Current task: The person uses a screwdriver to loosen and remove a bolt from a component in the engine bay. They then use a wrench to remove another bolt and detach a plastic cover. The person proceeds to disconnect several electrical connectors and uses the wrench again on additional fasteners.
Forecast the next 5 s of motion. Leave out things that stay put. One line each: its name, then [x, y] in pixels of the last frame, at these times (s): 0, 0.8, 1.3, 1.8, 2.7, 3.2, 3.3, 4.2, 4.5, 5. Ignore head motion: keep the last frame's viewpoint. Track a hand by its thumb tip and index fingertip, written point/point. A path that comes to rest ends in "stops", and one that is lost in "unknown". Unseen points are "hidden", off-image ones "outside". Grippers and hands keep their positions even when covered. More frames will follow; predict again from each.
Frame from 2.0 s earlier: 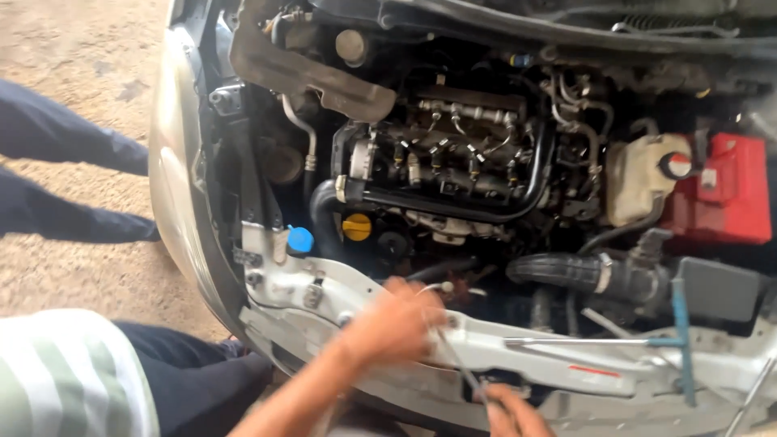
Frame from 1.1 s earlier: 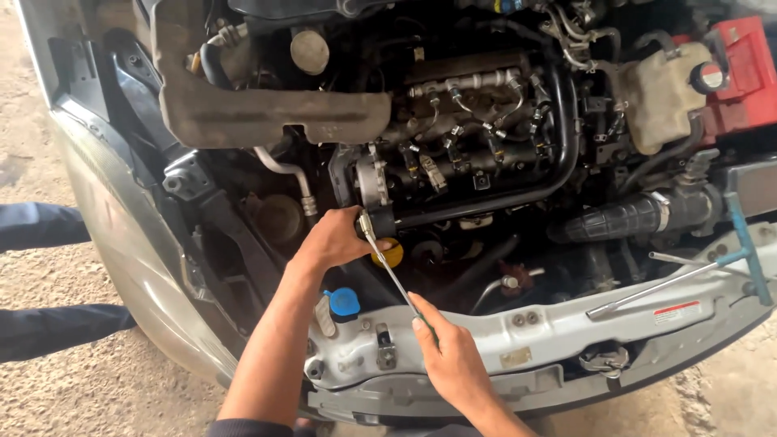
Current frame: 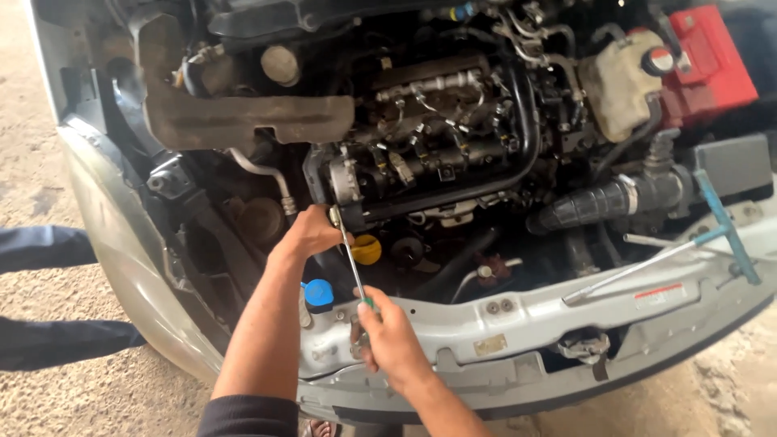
green-handled screwdriver: [359, 284] [346, 291] [355, 278] [344, 275] [334, 290] [336, 288] [336, 288] [350, 285] [347, 284] [351, 279]
left hand: [350, 240]/[341, 224] [348, 234]/[339, 218] [350, 232]/[338, 215] [348, 234]/[338, 206] [348, 229]/[333, 207] [348, 231]/[336, 205] stops
right hand: [362, 306]/[355, 292] [352, 301]/[337, 291] [350, 306]/[366, 282] [340, 303]/[349, 278] [339, 304]/[342, 284] [340, 306]/[343, 285] [340, 305]/[343, 285] [349, 297]/[347, 286] [343, 302]/[356, 277] [344, 300]/[353, 288]

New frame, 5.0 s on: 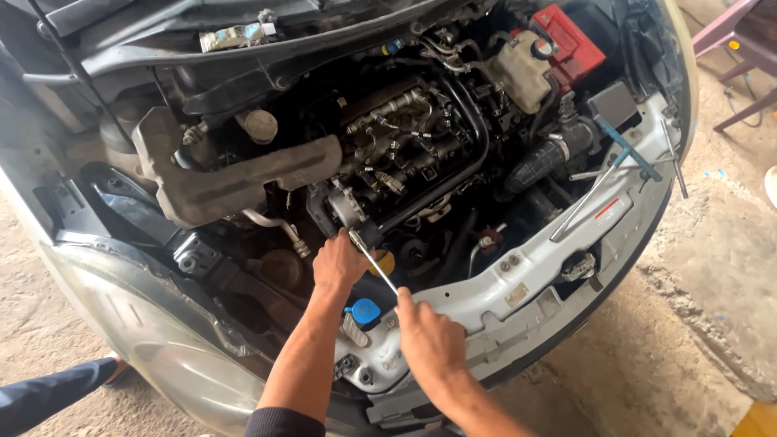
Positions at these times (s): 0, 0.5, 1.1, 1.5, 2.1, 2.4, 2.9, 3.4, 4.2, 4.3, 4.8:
green-handled screwdriver: [395, 291] [398, 294] [397, 296] [396, 299] [395, 291] [397, 294] [397, 294] [397, 293] [400, 294] [399, 293] [415, 299]
right hand: [399, 309]/[398, 299] [405, 302]/[393, 304] [411, 301]/[397, 299] [400, 315]/[405, 290] [400, 308]/[406, 290] [407, 300]/[396, 293] [401, 300]/[398, 286] [397, 303]/[405, 280] [406, 297]/[398, 290] [407, 296]/[393, 295] [417, 320]/[418, 296]

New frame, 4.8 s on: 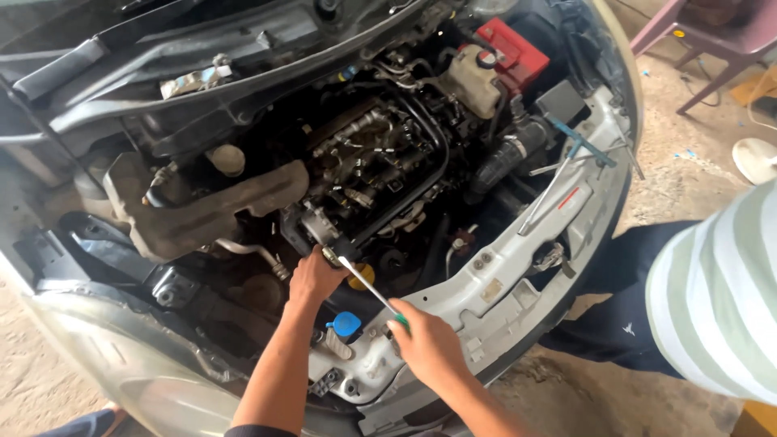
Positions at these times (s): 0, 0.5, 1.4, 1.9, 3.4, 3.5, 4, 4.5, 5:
green-handled screwdriver: [387, 305] [415, 326] [392, 304] [389, 296] [384, 277] [389, 277] [376, 270] [371, 263] [361, 258]
right hand: [390, 325]/[391, 301] [420, 344]/[423, 328] [398, 321]/[400, 306] [396, 313]/[397, 303] [389, 278]/[401, 282] [391, 272]/[399, 288] [375, 279]/[392, 282] [368, 276]/[390, 268] [360, 271]/[382, 256]

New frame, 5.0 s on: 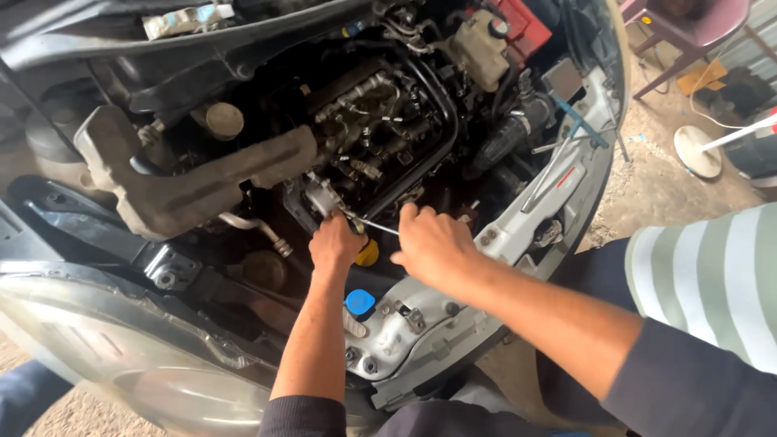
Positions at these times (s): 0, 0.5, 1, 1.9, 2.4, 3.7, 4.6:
right hand: [398, 246]/[421, 231] [400, 234]/[424, 238] [418, 237]/[422, 235] [423, 242]/[424, 238] [402, 243]/[422, 236] [434, 245]/[427, 227] [427, 251]/[412, 223]

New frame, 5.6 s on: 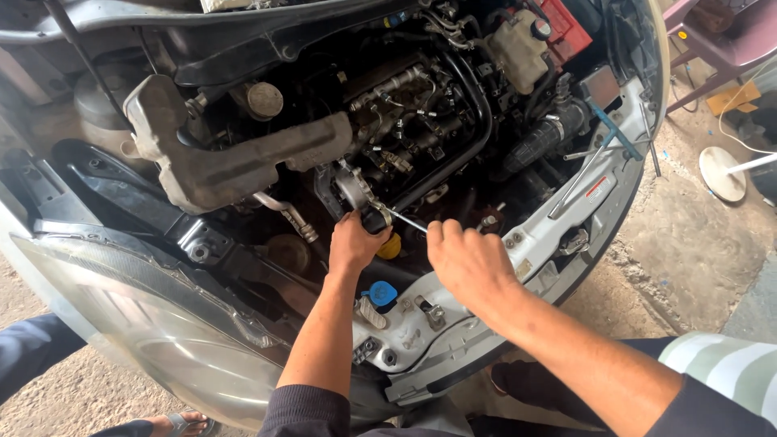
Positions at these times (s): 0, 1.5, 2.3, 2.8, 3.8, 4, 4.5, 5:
green-handled screwdriver: [426, 231] [432, 226] [430, 229] [422, 227] [432, 238] [433, 250] [427, 242] [429, 239]
right hand: [449, 243]/[447, 225] [450, 240]/[457, 231] [453, 237]/[458, 239] [449, 243]/[454, 239] [443, 246]/[457, 248] [433, 242]/[436, 260] [442, 257]/[446, 248] [446, 248]/[450, 241]

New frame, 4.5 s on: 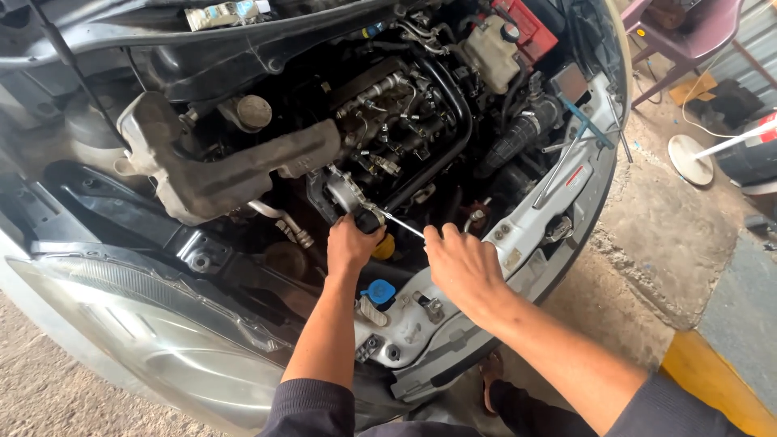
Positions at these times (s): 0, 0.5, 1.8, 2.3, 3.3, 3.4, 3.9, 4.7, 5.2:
green-handled screwdriver: [422, 235] [425, 232] [425, 233] [415, 220] [421, 237] [420, 235] [413, 221] [419, 223] [414, 226]
right hand: [438, 248]/[442, 240] [441, 239]/[445, 233] [431, 232]/[447, 233] [438, 234]/[440, 228] [422, 231]/[437, 244] [415, 241]/[438, 235] [424, 223]/[437, 228] [421, 218]/[434, 236] [424, 232]/[440, 224]

